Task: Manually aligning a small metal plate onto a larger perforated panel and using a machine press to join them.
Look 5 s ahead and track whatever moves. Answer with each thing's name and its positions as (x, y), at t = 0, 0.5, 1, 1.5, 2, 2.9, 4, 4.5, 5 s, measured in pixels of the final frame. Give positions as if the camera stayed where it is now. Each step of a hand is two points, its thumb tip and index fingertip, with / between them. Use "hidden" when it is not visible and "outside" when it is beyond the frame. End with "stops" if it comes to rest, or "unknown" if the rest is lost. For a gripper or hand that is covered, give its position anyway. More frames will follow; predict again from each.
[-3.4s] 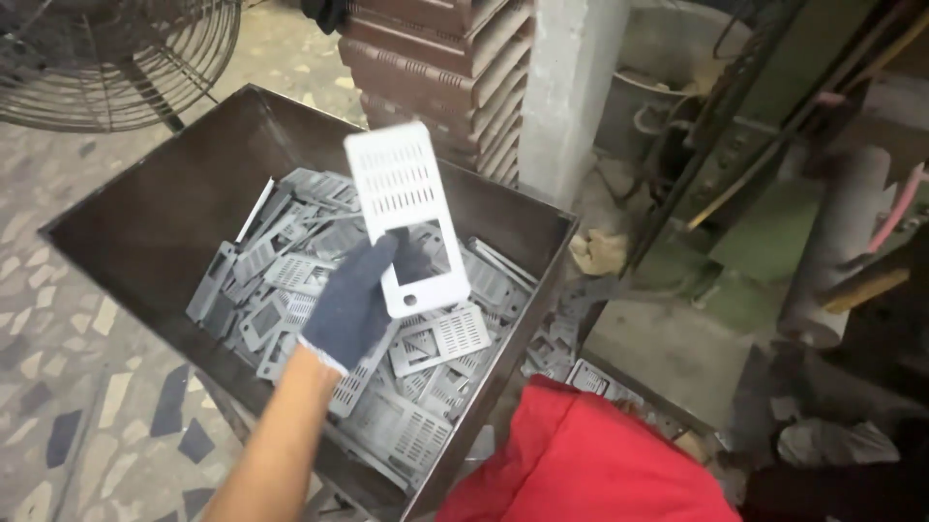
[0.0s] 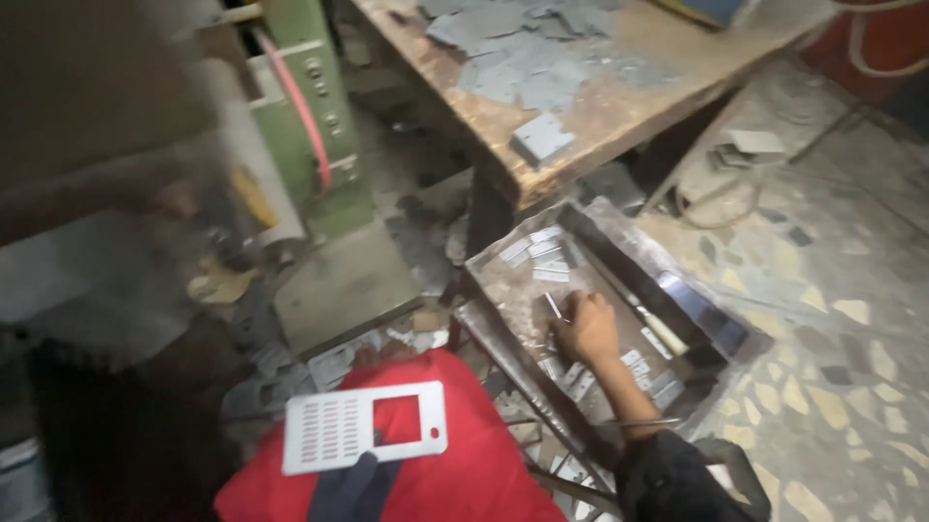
perforated metal panel: hidden (352, 432) (346, 434) (299, 412) (216, 428) (211, 424) (180, 362) (145, 235) (147, 242)
small metal hinge: (553, 306) (418, 369) (381, 446) (339, 418) (276, 437) (277, 431) (252, 361) (211, 226) hidden
right hand: (553, 320)/(569, 307) (437, 384)/(435, 378) (403, 450)/(403, 441) (395, 416)/(395, 400) (359, 429)/(352, 426) (373, 412)/(365, 414) (360, 349)/(351, 345) (304, 219)/(305, 227) (312, 220)/(312, 222)

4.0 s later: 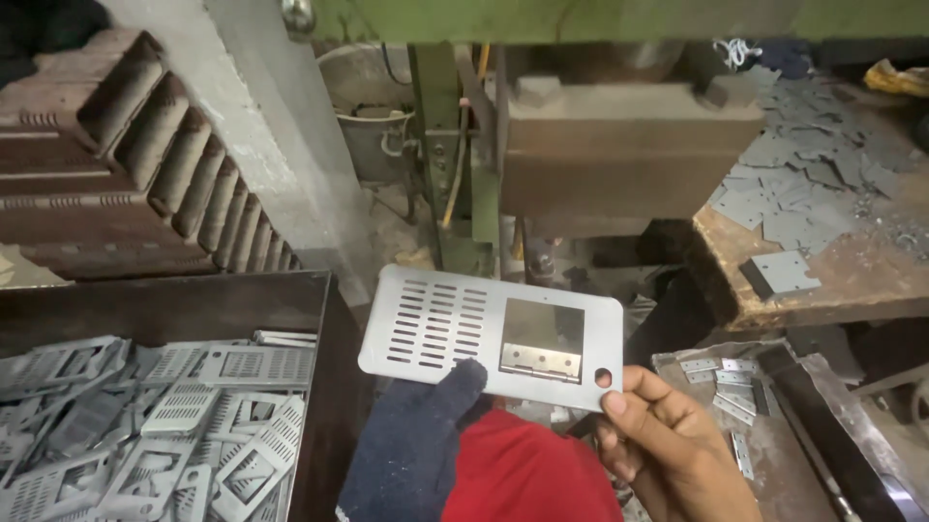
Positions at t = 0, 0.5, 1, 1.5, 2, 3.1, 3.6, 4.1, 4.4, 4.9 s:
perforated metal panel: (492, 338) (515, 242) (503, 245) (524, 256) (523, 264) (457, 250) (470, 282) (491, 333) (510, 381) (524, 394)
small metal hinge: (540, 362) (558, 253) hidden hidden hidden hidden hidden hidden (480, 396) (488, 408)
small grey metal plate: (785, 271) (785, 271) (785, 271) (785, 271) (785, 271) (794, 257) (778, 255) (559, 372) (507, 407) (516, 426)
left hand: (462, 454)/(466, 429) (493, 242)/(502, 256) (485, 290)/(507, 249) (449, 251)/(452, 244) (486, 274)/(488, 246) (519, 354)/(513, 329) (507, 425)/(510, 406) unknown
right hand: (617, 395)/(602, 387) (627, 274)/(620, 280) (631, 277)/(625, 278) (644, 280)/(636, 282) (662, 285)/(650, 284) (751, 282)/(768, 282) (759, 275)/(822, 253) (575, 412)/(610, 349) (524, 456)/(551, 374) (560, 403)/(554, 390)

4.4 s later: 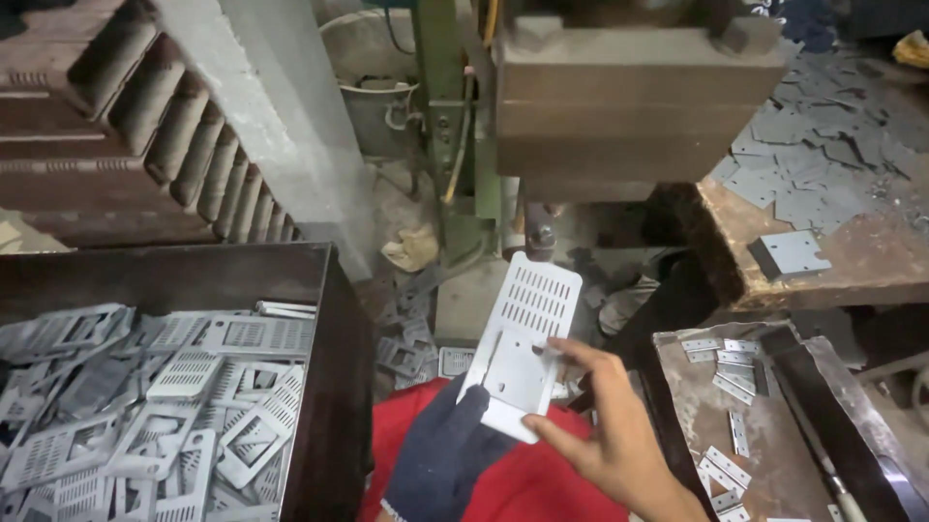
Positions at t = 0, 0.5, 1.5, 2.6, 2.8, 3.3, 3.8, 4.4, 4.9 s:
perforated metal panel: (521, 345) (535, 358) (585, 341) (574, 263) (575, 260) (556, 263) (557, 262) (568, 253) (571, 251)
small metal hinge: (491, 360) (498, 371) (541, 353) (528, 252) (528, 247) (523, 250) (521, 255) (530, 239) hidden
small grey metal plate: (518, 370) (526, 390) (571, 378) (567, 276) (567, 271) (564, 268) (565, 269) (577, 252) (585, 247)
left hand: (473, 395)/(497, 372) (482, 405)/(500, 383) (516, 392)/(531, 361) (506, 290)/(519, 274) (504, 286)/(521, 270) (506, 281)/(521, 266) (504, 289)/(503, 253) (514, 273)/(512, 237) (521, 261)/(519, 226)
right hand: (533, 418)/(563, 338) (571, 368)/(565, 356) (619, 355)/(614, 335) (624, 252)/(620, 236) (625, 246)/(620, 233) (627, 235)/(634, 234) (630, 232)/(636, 228) (642, 219)/(631, 204) (650, 194)/(637, 184)

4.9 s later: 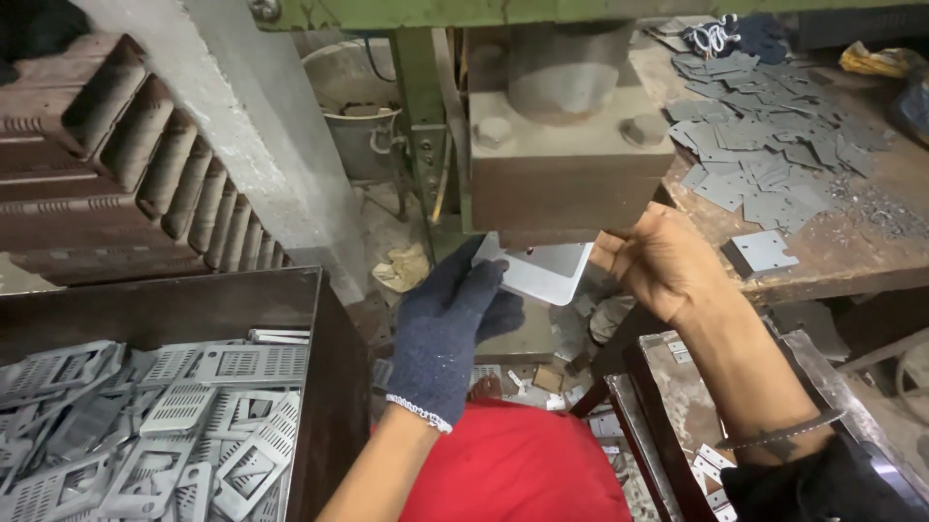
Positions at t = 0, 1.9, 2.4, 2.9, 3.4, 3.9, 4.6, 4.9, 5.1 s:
perforated metal panel: (537, 261) hidden hidden hidden (869, 474) stops
perforated metal panel: hidden hidden (227, 482) (220, 323) (469, 347) (454, 331) (449, 346) (450, 342) (453, 338)
small metal hinge: hidden hidden hidden hidden (504, 382) (481, 368) (478, 374) (481, 374) (484, 370)
left hand: (489, 272)/(487, 240) (239, 472)/(232, 459) (219, 483)/(208, 454) (271, 377)/(248, 347) (472, 399)/(477, 367) (451, 375)/(452, 351) (442, 367)/(439, 346) (443, 365)/(442, 346) (435, 368)/(441, 355)

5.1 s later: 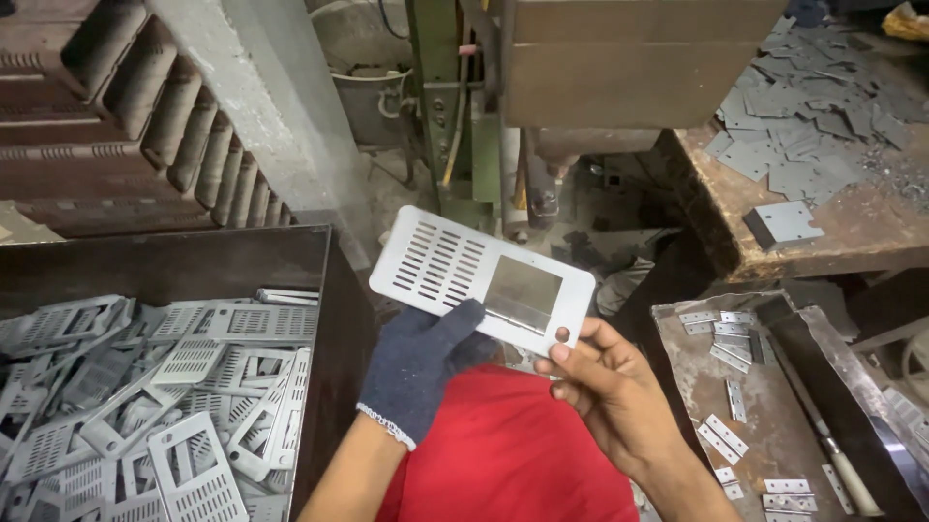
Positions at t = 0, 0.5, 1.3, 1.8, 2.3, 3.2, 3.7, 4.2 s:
perforated metal panel: (483, 283) (475, 278) (494, 232) (530, 167) (527, 167) (531, 181) (539, 191) (506, 183)
small metal hinge: (515, 316) (513, 307) (529, 254) (566, 182) (566, 179) hidden hidden hidden
left hand: (466, 312)/(471, 301) (460, 310)/(471, 306) (463, 249)/(467, 242) (508, 178)/(512, 176) (511, 171)/(514, 169) (468, 168)/(473, 182) (475, 169)/(472, 174) (442, 154)/(448, 177)
right hand: (560, 349)/(557, 333) (568, 343)/(561, 326) (597, 296)/(597, 284) (626, 217)/(626, 210) (628, 210)/(629, 203) (641, 213)/(643, 213) (653, 220)/(645, 220) (613, 215)/(609, 217)

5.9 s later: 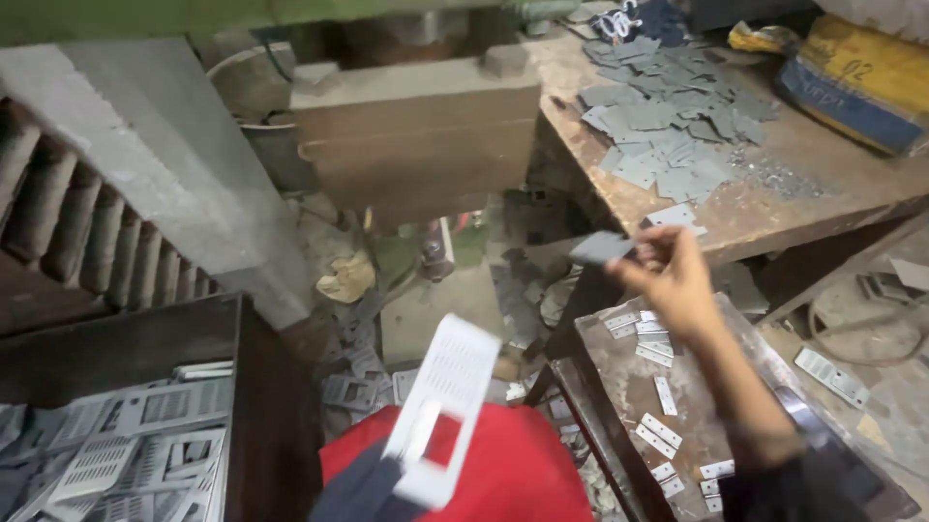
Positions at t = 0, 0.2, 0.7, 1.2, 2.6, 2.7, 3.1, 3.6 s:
perforated metal panel: (440, 410) (507, 348) (542, 330) (544, 348) (484, 295) (457, 282) (443, 297) (448, 284)
small metal hinge: (421, 432) (477, 363) (510, 352) (510, 363) (446, 294) (420, 282) (407, 290) (416, 275)
small grey metal plate: (601, 248) (516, 350) (542, 366) (540, 383) (476, 312) (453, 302) (443, 300) (452, 281)
left hand: (394, 481)/(409, 460) (458, 400)/(475, 382) (498, 384)/(511, 358) (495, 397)/(508, 372) (432, 345)/(448, 321) (404, 328)/(427, 309) (395, 320)/(412, 305) (410, 327)/(403, 287)
right hand: (613, 267)/(647, 236) (535, 390)/(564, 325) (555, 412)/(587, 351) (585, 362)/(580, 348) (546, 280)/(542, 266) (515, 259)/(511, 257) (506, 248)/(501, 241) (512, 239)/(511, 232)

